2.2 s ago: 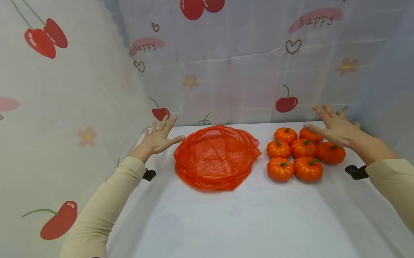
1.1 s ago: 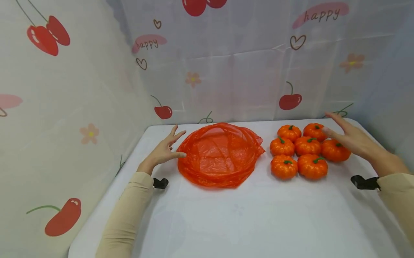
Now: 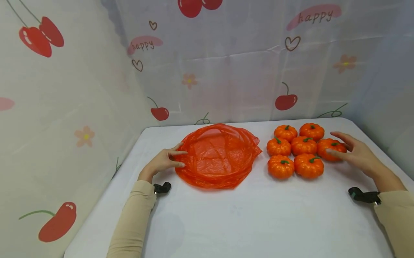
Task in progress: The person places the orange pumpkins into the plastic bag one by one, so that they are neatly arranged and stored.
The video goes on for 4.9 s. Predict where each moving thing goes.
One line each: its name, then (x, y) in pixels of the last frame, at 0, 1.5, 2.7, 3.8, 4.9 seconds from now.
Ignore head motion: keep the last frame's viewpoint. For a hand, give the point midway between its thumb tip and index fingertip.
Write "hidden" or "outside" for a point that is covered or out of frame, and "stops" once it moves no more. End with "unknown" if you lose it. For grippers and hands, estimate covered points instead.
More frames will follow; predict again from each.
small orange pumpkin: (331, 150) (325, 137) (285, 130) (231, 131) (205, 140)
right hand: (330, 140) (323, 136) (285, 130) (232, 132) (204, 142)

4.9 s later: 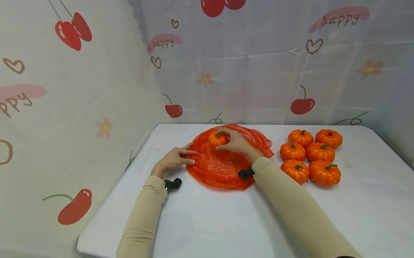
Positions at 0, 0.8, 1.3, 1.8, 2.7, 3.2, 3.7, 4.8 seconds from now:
right hand: (217, 141) (212, 144) (212, 143) (218, 142) (251, 155) (280, 155) (306, 158) (322, 168)

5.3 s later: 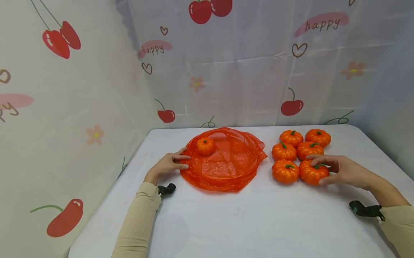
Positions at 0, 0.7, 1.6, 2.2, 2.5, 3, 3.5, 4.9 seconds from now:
small orange pumpkin: (314, 173) (314, 164) (282, 142) (257, 134) (246, 132) (231, 132) (226, 140) (225, 142)
right hand: (316, 174) (319, 165) (284, 143) (258, 135) (246, 133) (230, 132) (225, 141) (230, 137)

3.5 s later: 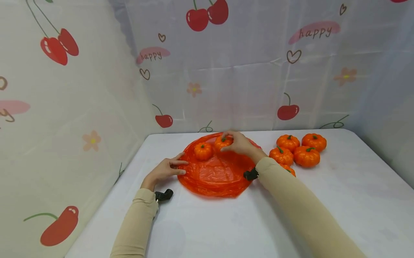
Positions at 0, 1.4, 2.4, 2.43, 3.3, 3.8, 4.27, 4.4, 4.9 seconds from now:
small orange pumpkin: (289, 171) (289, 171) (289, 171) (289, 171) (289, 171) (282, 177) (281, 177) (280, 175) (275, 162)
right hand: (223, 146) (227, 141) (258, 156) (259, 156) (279, 170) (282, 179) (283, 180) (282, 177) (276, 164)

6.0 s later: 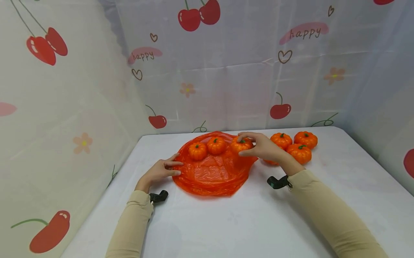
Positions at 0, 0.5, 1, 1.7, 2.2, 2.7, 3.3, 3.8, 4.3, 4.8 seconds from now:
small orange pumpkin: (241, 145) (235, 146) (233, 149) stops
right hand: (240, 149) (232, 147) (232, 150) (233, 152) (238, 148) (256, 146) (283, 143) (297, 146) (298, 150) (297, 154)

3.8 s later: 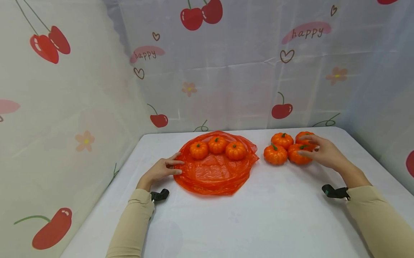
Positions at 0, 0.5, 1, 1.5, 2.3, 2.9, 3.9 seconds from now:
small orange pumpkin: (300, 154) (300, 154) (300, 155) (300, 154) (296, 143) (275, 140) (242, 145)
right hand: (299, 146) (300, 150) (298, 154) (299, 153) (293, 142) (274, 140) (242, 145)

